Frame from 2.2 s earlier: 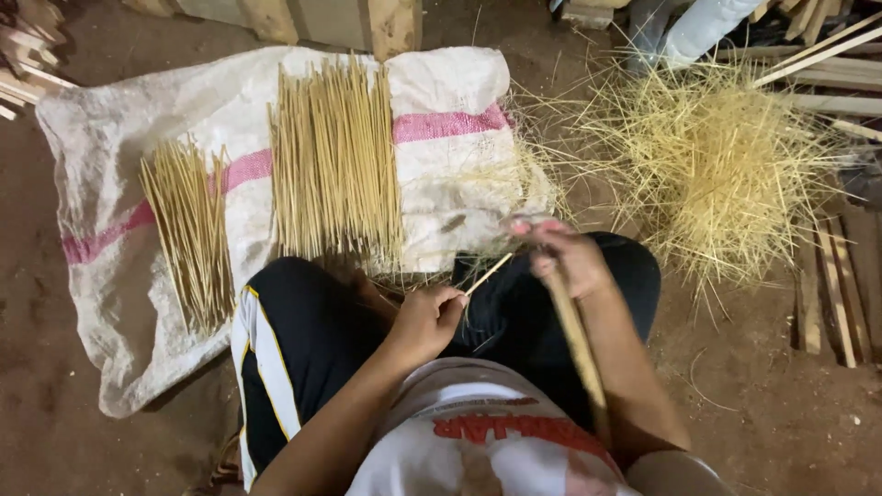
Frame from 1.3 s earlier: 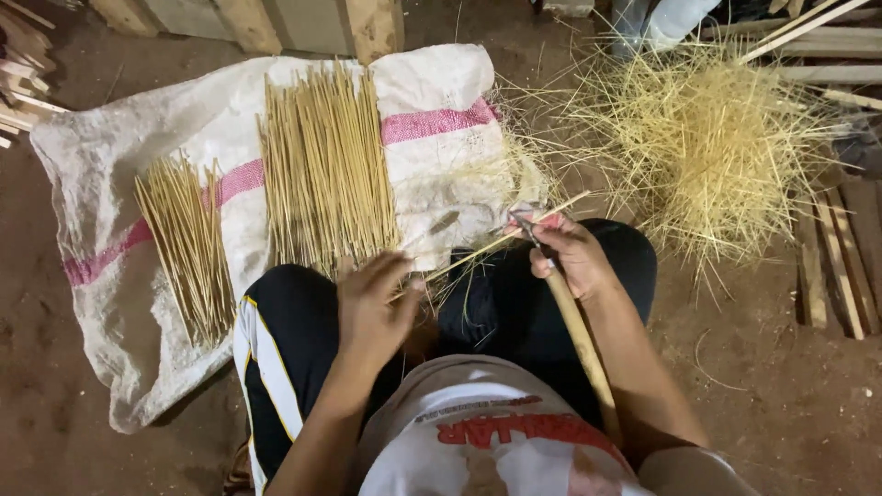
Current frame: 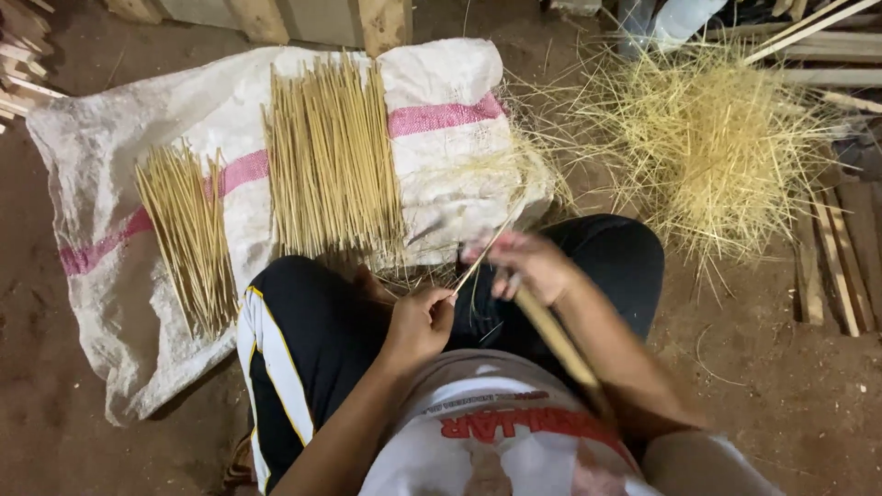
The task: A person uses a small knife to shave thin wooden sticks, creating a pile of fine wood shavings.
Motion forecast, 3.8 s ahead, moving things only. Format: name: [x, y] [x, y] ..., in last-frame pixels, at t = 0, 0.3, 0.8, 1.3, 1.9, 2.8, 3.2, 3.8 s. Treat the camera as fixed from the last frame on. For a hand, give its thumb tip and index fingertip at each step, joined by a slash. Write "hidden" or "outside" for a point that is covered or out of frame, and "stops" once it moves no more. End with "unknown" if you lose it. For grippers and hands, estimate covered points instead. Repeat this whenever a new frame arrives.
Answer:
knife with long wooden handle: [558, 340] [569, 325] [562, 335] [561, 332] [530, 345] [572, 309] [581, 305] [547, 335]
thin wooden stick: [475, 266] [474, 267] [478, 261] [477, 263] [449, 274] [517, 223] [488, 246] [474, 250]
left hand: [453, 303]/[454, 295] [454, 303]/[458, 299] [449, 304]/[456, 295] [448, 305]/[459, 300] [443, 288]/[447, 282] [451, 309]/[449, 281] [429, 305]/[433, 301] [424, 301]/[427, 299]
right hand: [485, 252]/[490, 247] [511, 222]/[520, 224] [496, 230]/[505, 225] [498, 238]/[500, 233] [459, 269]/[453, 259] [526, 212]/[538, 213] [535, 210]/[536, 208] [481, 250]/[484, 250]

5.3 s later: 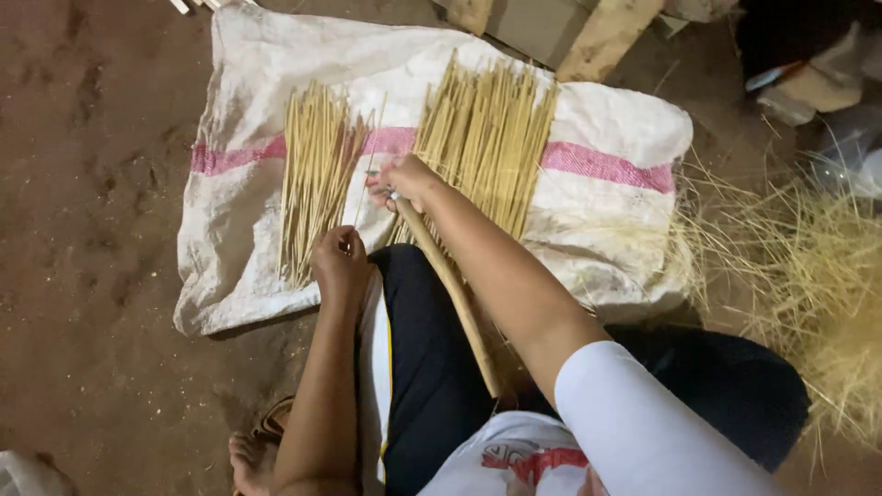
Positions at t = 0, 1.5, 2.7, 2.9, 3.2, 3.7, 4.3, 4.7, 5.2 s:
knife with long wooden handle: [445, 276] [699, 385] [755, 459] [730, 444] [663, 455] [654, 462] [666, 447] [669, 443] [781, 424]
thin wooden stick: hidden hidden [662, 337] [663, 330] [630, 330] [627, 332] [626, 329] [624, 325] [635, 324]
left hand: [353, 237]/[351, 232] [495, 215]/[489, 215] [589, 372]/[593, 367] [577, 365]/[581, 355] [580, 355]/[581, 350] [583, 360]/[584, 354] [580, 361]/[581, 357] [574, 359]/[580, 350] [574, 361]/[580, 359]
right hand: [379, 177]/[379, 169] [692, 275]/[697, 278] [764, 309]/[763, 303] [722, 319]/[733, 319] [619, 334]/[616, 331] [601, 350]/[608, 348] [619, 330]/[623, 333] [637, 328]/[645, 330] [774, 274]/[781, 278]

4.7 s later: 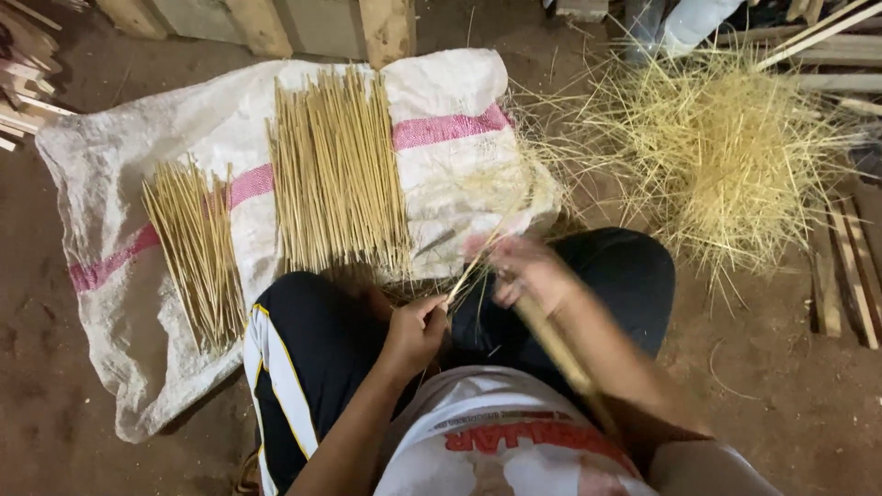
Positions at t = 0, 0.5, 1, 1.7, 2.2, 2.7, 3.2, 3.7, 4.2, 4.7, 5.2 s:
knife with long wooden handle: [554, 344] [608, 286] [620, 279] [596, 307] [611, 300] [601, 314] [586, 331] [571, 339] [547, 358] [546, 357] [577, 334]
thin wooden stick: [474, 262] [477, 257] [490, 245] [490, 250] [496, 256] [495, 259] [490, 260] [485, 257] [465, 277] [460, 285] [465, 297]
left hand: [442, 310]/[449, 300] [437, 311]/[447, 307] [432, 318]/[440, 312] [446, 312]/[444, 304] [446, 316]/[442, 308] [445, 320]/[442, 313] [443, 317]/[440, 309] [444, 308]/[440, 304] [446, 302]/[442, 302] [458, 296]/[461, 287] [462, 307]/[467, 303]
right hand: [494, 258]/[502, 257] [553, 167]/[560, 168] [591, 173]/[582, 159] [545, 211]/[536, 202] [561, 184]/[565, 185] [546, 212]/[546, 210] [522, 231]/[522, 229] [504, 247]/[507, 245] [477, 272]/[479, 268] [480, 274]/[478, 273] [532, 229]/[531, 226]

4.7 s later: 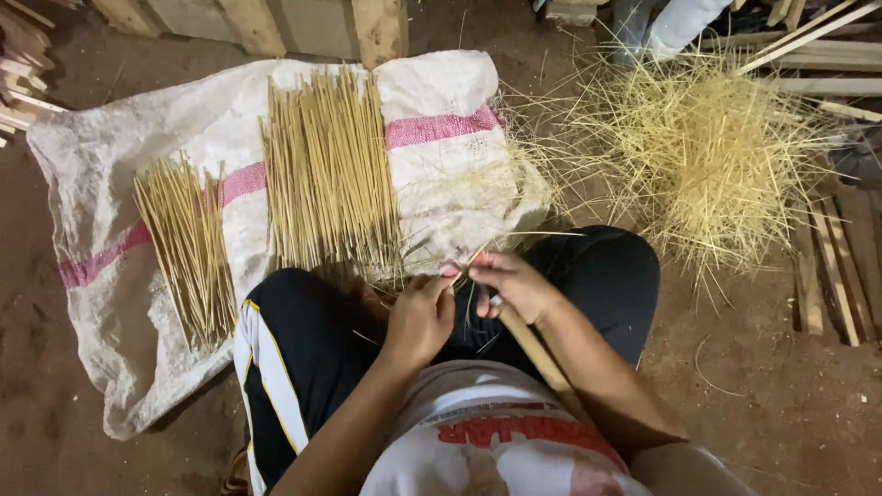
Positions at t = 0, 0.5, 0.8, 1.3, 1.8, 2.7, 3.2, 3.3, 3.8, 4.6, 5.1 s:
knife with long wooden handle: [537, 353] [568, 330] [573, 324] [578, 327] [555, 348] [560, 344] [535, 363] [543, 351] [559, 338] [535, 362] [535, 361]
thin wooden stick: [452, 281] [457, 293] [436, 255] [478, 240] [482, 265] [475, 270] stops
left hand: [450, 292]/[454, 283] [454, 303]/[459, 300] [371, 251]/[381, 232] [431, 244]/[440, 242] [459, 288]/[463, 280] [452, 307]/[456, 305] [449, 307]/[455, 299] [447, 309]/[453, 299] [443, 313]/[453, 305] [444, 316]/[456, 305] [437, 319]/[453, 311]
right hand: [473, 271]/[471, 269] [524, 226]/[523, 224] [545, 224]/[542, 226] [545, 229]/[545, 227] [498, 254]/[494, 250] [491, 246]/[497, 240] [470, 290]/[462, 282] [481, 272]/[470, 265] [497, 247]/[490, 241] [466, 288]/[466, 286] [472, 288]/[463, 283]

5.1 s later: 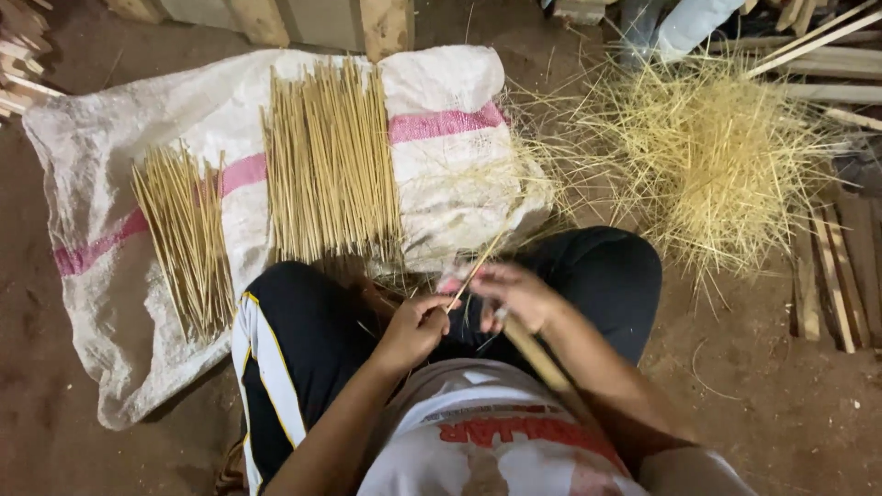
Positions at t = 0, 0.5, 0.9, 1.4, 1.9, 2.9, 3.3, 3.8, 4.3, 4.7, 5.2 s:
knife with long wooden handle: [537, 358] [548, 348] [550, 338] [555, 326] [575, 322] [564, 341] [534, 360] [601, 313] [572, 328] [594, 300] [550, 316]
thin wooden stick: [477, 269] [445, 288] [440, 291] [423, 310] [411, 288] [475, 264] [472, 260] [477, 263] [470, 263] [474, 262] [395, 221]
left hand: [441, 315]/[456, 307] [445, 299]/[450, 303] [442, 301]/[440, 300] [444, 297]/[440, 300] [434, 280]/[433, 282] [435, 317]/[433, 310] [443, 298]/[442, 293] [422, 322]/[421, 319] [409, 321]/[412, 315] [398, 321]/[406, 318] [371, 288]/[376, 287]
right hand: [476, 285]/[467, 279] [483, 251]/[484, 248] [489, 240]/[493, 239] [505, 239]/[507, 235] [542, 222]/[536, 222] [502, 247]/[498, 245] [457, 278]/[452, 268] [561, 211]/[560, 212] [511, 232]/[505, 226] [559, 204]/[558, 199] [500, 235]/[496, 224]

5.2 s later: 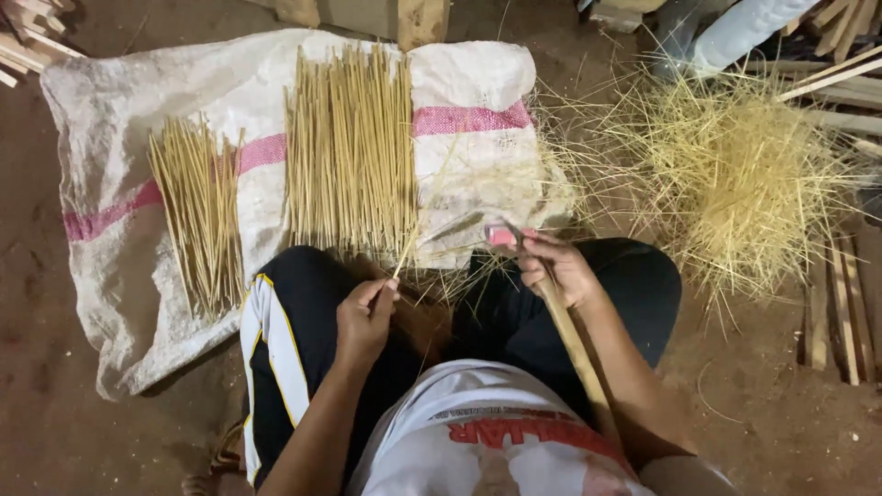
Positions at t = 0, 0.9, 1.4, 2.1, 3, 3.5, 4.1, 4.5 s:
knife with long wooden handle: [569, 331] [375, 266] [372, 274] [550, 277] [509, 265] [580, 241] [698, 202] [801, 169]
thin wooden stick: [420, 220] [224, 221] [214, 213] hidden hidden hidden hidden hidden
small clump of wood shavings: [529, 182] [529, 182] [529, 182] [529, 182] [529, 182] [529, 182] [552, 181] [712, 181]
left hand: [391, 286]/[395, 285] [247, 282]/[252, 284] [239, 288]/[234, 298] [568, 271]/[558, 267] [535, 258]/[527, 266] [483, 274]/[474, 247] [539, 208]/[536, 203] [628, 227]/[660, 186]
right hand: [525, 244]/[522, 233] [273, 192]/[266, 188] [275, 216]/[269, 217] [548, 164]/[535, 165] [568, 203]/[567, 210] [539, 160]/[544, 152] [571, 171]/[573, 156] [784, 140]/[819, 134]

